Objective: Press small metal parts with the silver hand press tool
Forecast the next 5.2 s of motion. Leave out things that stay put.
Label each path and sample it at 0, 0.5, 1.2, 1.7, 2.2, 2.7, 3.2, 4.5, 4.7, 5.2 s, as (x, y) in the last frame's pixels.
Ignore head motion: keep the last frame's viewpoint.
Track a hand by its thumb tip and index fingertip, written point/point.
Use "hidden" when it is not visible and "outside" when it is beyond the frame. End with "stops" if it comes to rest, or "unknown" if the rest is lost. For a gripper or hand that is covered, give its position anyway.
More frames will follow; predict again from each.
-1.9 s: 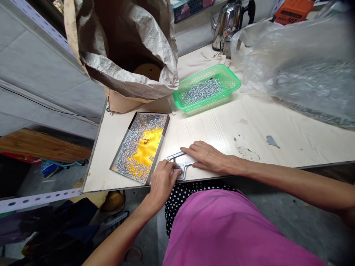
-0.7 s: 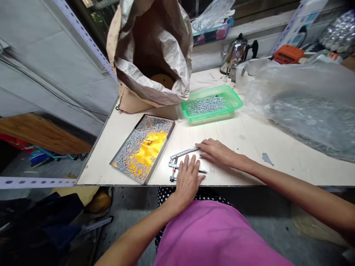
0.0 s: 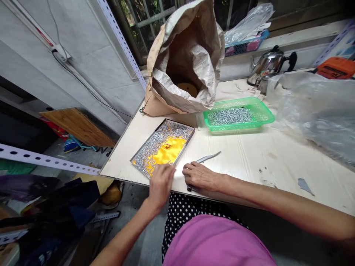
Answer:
silver hand press tool: (197, 168) (198, 177) (198, 172) (202, 172) (202, 173) (203, 174) (204, 175) (198, 172) (197, 174) (197, 169)
left hand: (174, 172)/(177, 169) (168, 162)/(168, 165) (193, 178)/(188, 182) (197, 181)/(191, 184) (195, 184)/(189, 187) (197, 186)/(189, 189) (192, 183)/(189, 188) (218, 187)/(216, 170) (226, 193)/(220, 177) (193, 192)/(197, 186)
right hand: (189, 183)/(191, 183) (209, 127)/(207, 128) (212, 179)/(211, 182) (214, 179)/(211, 182) (214, 180)/(212, 183) (211, 185)/(206, 159) (212, 179)/(206, 165) (213, 172)/(210, 160) (213, 157)/(214, 158) (188, 183)/(191, 184)

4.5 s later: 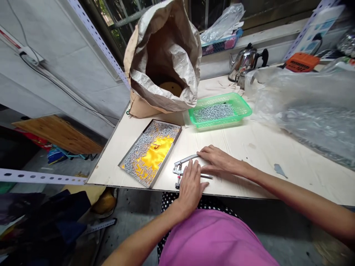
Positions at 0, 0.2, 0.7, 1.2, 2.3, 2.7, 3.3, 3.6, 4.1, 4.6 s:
left hand: (205, 181)/(202, 165) (213, 186)/(207, 172) (180, 190)/(184, 183) (137, 174)/(126, 162) (151, 142)/(152, 145) (172, 163)/(171, 165) (183, 174)/(179, 179) (183, 177)/(180, 181) (184, 181)/(180, 184) (183, 181)/(179, 186)
right hand: (200, 168)/(197, 156) (200, 153)/(201, 154) (177, 181)/(180, 181) (176, 180)/(177, 181) (196, 168)/(193, 166) (200, 170)/(199, 174) (202, 169)/(201, 173) (201, 170)/(201, 173) (201, 177)/(191, 154) (200, 174)/(199, 163)

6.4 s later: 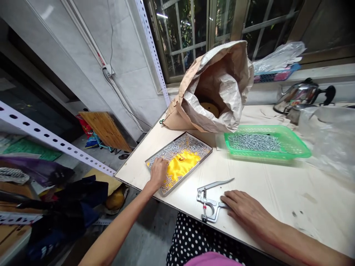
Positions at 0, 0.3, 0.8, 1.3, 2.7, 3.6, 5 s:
silver hand press tool: (210, 201) (210, 200) (210, 197) (214, 200) (211, 191) (213, 197) (215, 197)
right hand: (229, 206)/(221, 202) (227, 206)/(221, 198) (226, 206)/(221, 198) (199, 172)/(191, 165) (205, 209)/(209, 213) (240, 190)/(235, 186) (241, 209)/(237, 212)

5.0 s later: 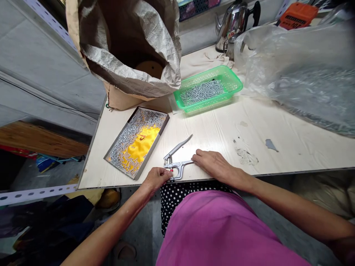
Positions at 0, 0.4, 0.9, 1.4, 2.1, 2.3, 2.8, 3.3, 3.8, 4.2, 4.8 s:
silver hand press tool: (176, 162) (177, 162) (178, 162) (177, 163) (180, 160) (185, 159) (189, 156) (176, 158) (177, 158) (184, 160) (185, 160)
left hand: (177, 173)/(171, 180) (177, 173)/(172, 179) (177, 173)/(172, 179) (177, 173)/(171, 179) (185, 169)/(181, 156) (191, 168)/(190, 148) (191, 158)/(188, 155) (172, 168)/(170, 160) (169, 165)/(166, 168) (158, 156)/(160, 159) (127, 132)/(130, 133)
right hand: (198, 160)/(196, 164) (182, 143)/(182, 146) (184, 144)/(184, 146) (193, 167)/(182, 143) (190, 166)/(188, 152) (195, 169)/(190, 151) (194, 155)/(195, 155) (200, 153)/(194, 138) (189, 162)/(186, 162) (202, 161)/(198, 164) (207, 160)/(195, 160)

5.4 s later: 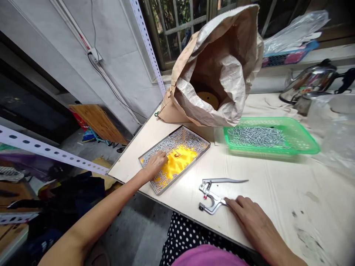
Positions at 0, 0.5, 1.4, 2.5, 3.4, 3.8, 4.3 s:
left hand: (166, 161)/(167, 164) (173, 164)/(173, 167) (214, 201)/(205, 202) (215, 216)/(203, 215) (217, 218)/(204, 215) (219, 220)/(204, 215) (216, 215)/(204, 214)
right hand: (242, 211)/(226, 201) (232, 204)/(228, 204) (235, 201)/(229, 202) (229, 201)/(226, 198) (238, 187)/(238, 192) (233, 181)/(234, 186) (231, 181)/(231, 184)

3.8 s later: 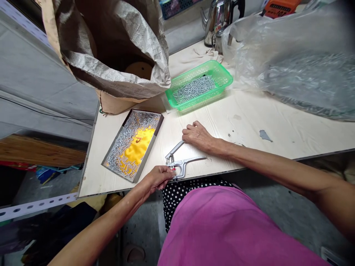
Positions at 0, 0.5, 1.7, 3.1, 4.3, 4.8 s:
silver hand press tool: (178, 160) (178, 160) (178, 161) (171, 163) (170, 163) (173, 160)
left hand: (181, 173)/(172, 177) (180, 171)/(173, 176) (178, 168)/(174, 160) (205, 173)/(198, 157) (139, 160)/(143, 162) (165, 169)/(163, 171)
right hand: (185, 138)/(188, 142) (184, 139)/(187, 141) (190, 163)/(188, 150) (175, 145)/(176, 145) (183, 161)/(182, 162) (187, 159)/(189, 161)

